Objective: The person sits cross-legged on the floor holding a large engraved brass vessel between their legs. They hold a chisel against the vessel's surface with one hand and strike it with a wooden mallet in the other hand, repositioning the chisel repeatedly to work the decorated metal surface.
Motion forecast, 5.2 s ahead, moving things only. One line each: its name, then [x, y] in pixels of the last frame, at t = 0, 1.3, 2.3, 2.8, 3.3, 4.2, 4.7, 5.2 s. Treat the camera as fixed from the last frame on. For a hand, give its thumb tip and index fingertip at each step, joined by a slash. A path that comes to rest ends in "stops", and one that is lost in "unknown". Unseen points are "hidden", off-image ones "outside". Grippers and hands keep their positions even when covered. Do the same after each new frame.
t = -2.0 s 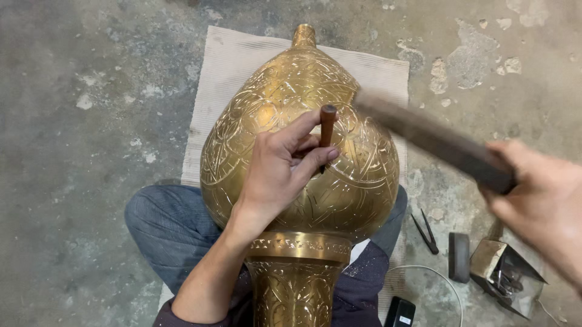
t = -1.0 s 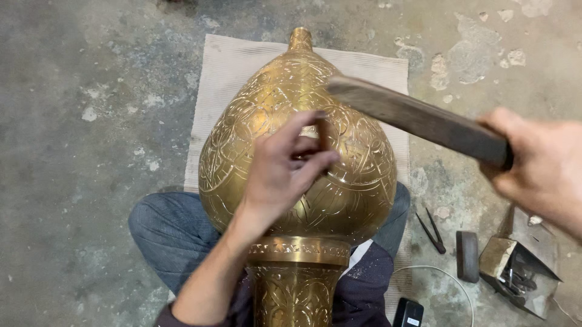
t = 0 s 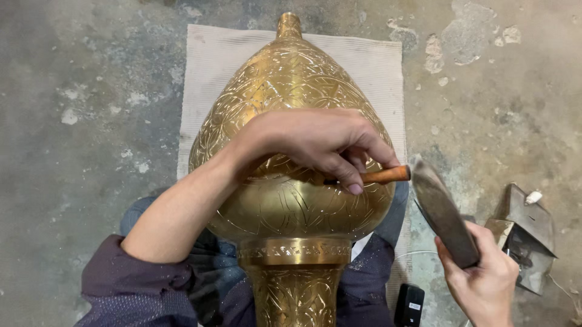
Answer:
orange-handled chisel: [375, 177] [377, 204] [177, 155] hidden hidden hidden [162, 128] [321, 145]
flat dark wooden mallet: [445, 213] [500, 274] [439, 188] [408, 165] [408, 168] [372, 201] [410, 210] [412, 197]
left hand: [362, 194]/[405, 177] [354, 219]/[405, 222] [182, 141]/[186, 138] [220, 137]/[232, 134] [215, 137]/[230, 135] [195, 112]/[215, 118] [167, 124]/[170, 116] [328, 161]/[331, 121]
right hand: [437, 243]/[460, 229] [423, 265]/[447, 257] [396, 211]/[403, 202] [396, 176]/[390, 176] [389, 185]/[386, 181] [369, 195]/[352, 191] [373, 212]/[373, 211] [376, 223]/[379, 223]

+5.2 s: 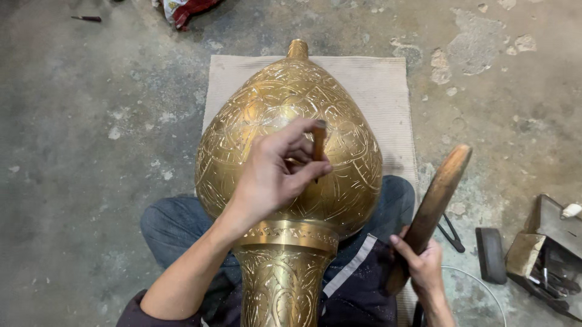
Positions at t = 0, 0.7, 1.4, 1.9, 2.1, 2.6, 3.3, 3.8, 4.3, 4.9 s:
orange-handled chisel: [318, 148] [321, 149] [340, 160] [349, 168] [354, 172] [360, 182] [363, 191] [360, 197] [319, 147] [333, 160]
flat dark wooden mallet: [431, 211] [400, 193] [428, 172] [484, 169] [502, 184] [481, 218] [430, 220] [426, 227] [418, 212] [474, 173]
left hand: [326, 163]/[326, 125] [328, 168]/[332, 133] [341, 175]/[352, 145] [347, 186]/[362, 158] [352, 188]/[369, 164] [350, 198]/[374, 180] [349, 203]/[374, 190] [348, 206]/[375, 195] [330, 166]/[333, 134] [332, 177]/[339, 142]
right hand: [393, 239]/[397, 239] [415, 226]/[424, 218] [457, 205]/[460, 178] [460, 221]/[470, 208] [464, 225]/[479, 213] [458, 242]/[474, 238] [432, 252]/[451, 239] [431, 254]/[449, 240] [426, 251]/[438, 231] [471, 202]/[464, 179]

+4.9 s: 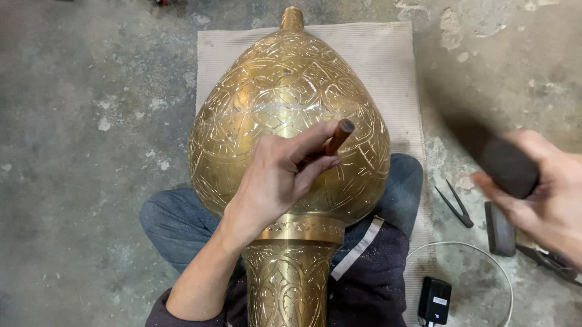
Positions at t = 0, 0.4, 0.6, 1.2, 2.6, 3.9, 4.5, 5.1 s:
orange-handled chisel: [336, 142] [334, 140] [333, 142] [333, 150] [314, 164] [233, 142] [345, 121] [350, 147]
flat dark wooden mallet: [486, 147] [479, 136] [514, 83] [450, 135] [421, 138] [449, 177] [409, 179] [435, 180]
left hand: [335, 160]/[342, 122] [338, 157]/[341, 121] [338, 159]/[343, 119] [334, 163]/[339, 135] [320, 171]/[313, 151] [253, 151]/[243, 134] [341, 139]/[362, 93] [341, 162]/[377, 138]
right hand: [483, 177]/[476, 153] [510, 171]/[506, 136] [504, 170]/[510, 139] [506, 161]/[501, 147] [514, 180]/[497, 139] [415, 215]/[429, 207] [403, 220]/[424, 194] [414, 204]/[432, 193]

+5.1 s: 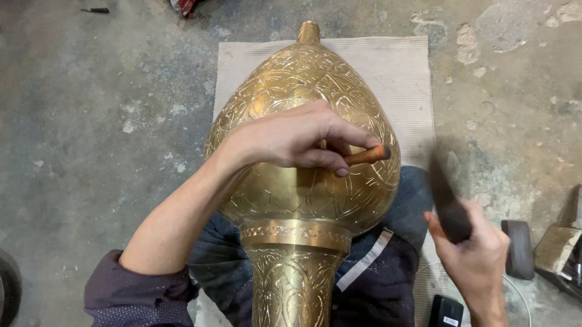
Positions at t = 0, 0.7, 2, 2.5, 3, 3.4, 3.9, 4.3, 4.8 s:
orange-handled chisel: [360, 158] [347, 141] [347, 141] [350, 143] [354, 145] [355, 146] [357, 153] [360, 162] [367, 171]
flat dark wooden mallet: [448, 195] [455, 157] [569, 88] outside [492, 148] outside [483, 172] [580, 222] [490, 206]
left hand: [351, 172]/[388, 149] [341, 161]/[366, 122] [346, 158]/[355, 124] [351, 161]/[362, 129] [353, 162]/[365, 132] [355, 162]/[360, 136] [356, 171]/[365, 144] [357, 179]/[370, 155] [358, 183]/[377, 170]
right hand: [426, 219]/[445, 208] [468, 200]/[481, 174] [523, 168]/[518, 155] [530, 185]/[540, 184] [539, 189]/[537, 171] [536, 185]/[546, 179] [513, 214]/[513, 181] [532, 215]/[567, 189] [471, 231]/[490, 206]

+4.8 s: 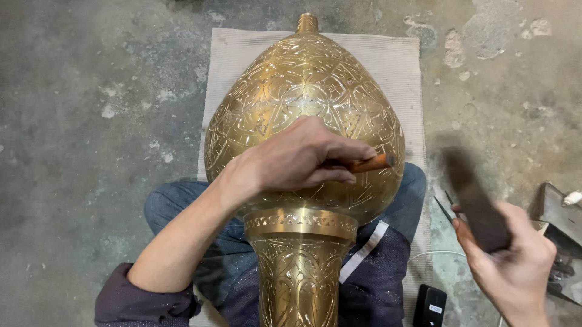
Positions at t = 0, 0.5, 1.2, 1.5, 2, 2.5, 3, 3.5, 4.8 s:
orange-handled chisel: [366, 164] [367, 176] [354, 156] [362, 164] [371, 165] [371, 170] [374, 175] [380, 178] [313, 175]
flat dark wooden mallet: [476, 200] [436, 199] [488, 131] [546, 134] [435, 154] [539, 195] [533, 158] [477, 185] [580, 217]
left hand: [358, 177]/[377, 164] [356, 187]/[377, 175] [352, 168]/[364, 150] [358, 176]/[374, 162] [362, 170]/[378, 163] [366, 180]/[383, 172] [370, 185]/[384, 178] [372, 182]/[387, 182] [326, 170]/[326, 167]
right hand: [458, 223]/[476, 200] [451, 230]/[462, 208] [495, 176]/[506, 142] [483, 178]/[496, 167] [478, 192]/[483, 175] [490, 184]/[519, 167] [483, 191]/[500, 180] [493, 206]/[499, 183] [493, 216]/[511, 216]

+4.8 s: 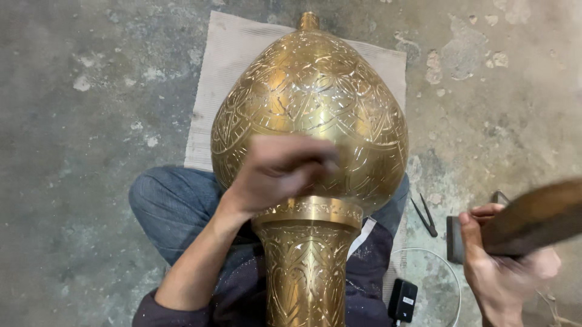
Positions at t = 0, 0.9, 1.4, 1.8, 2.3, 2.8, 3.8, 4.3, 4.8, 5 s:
orange-handled chisel: [318, 168] [292, 126] [298, 129] [315, 121] [326, 119] [327, 119] [331, 125] [336, 125] stops
flat dark wooden mallet: [535, 218] [421, 134] [395, 68] [412, 32] [487, 42] [497, 13] [469, 64] [439, 89] [408, 96] [462, 62]
left hand: [331, 164]/[333, 160] [310, 125]/[298, 121] [316, 130]/[308, 125] [330, 128]/[324, 124] [340, 132]/[333, 116] [339, 135]/[330, 105] [342, 141]/[338, 115] [343, 142]/[340, 124] [343, 139]/[341, 113] [344, 141]/[339, 127]
right hand: [465, 217]/[480, 216] [483, 156]/[459, 112] [461, 42]/outside [471, 42]/[444, 2] [513, 73]/[489, 43] [501, 82]/[511, 38] [517, 119]/[491, 80] [510, 110]/[487, 68] [493, 102]/[461, 76] [493, 86]/[474, 47]

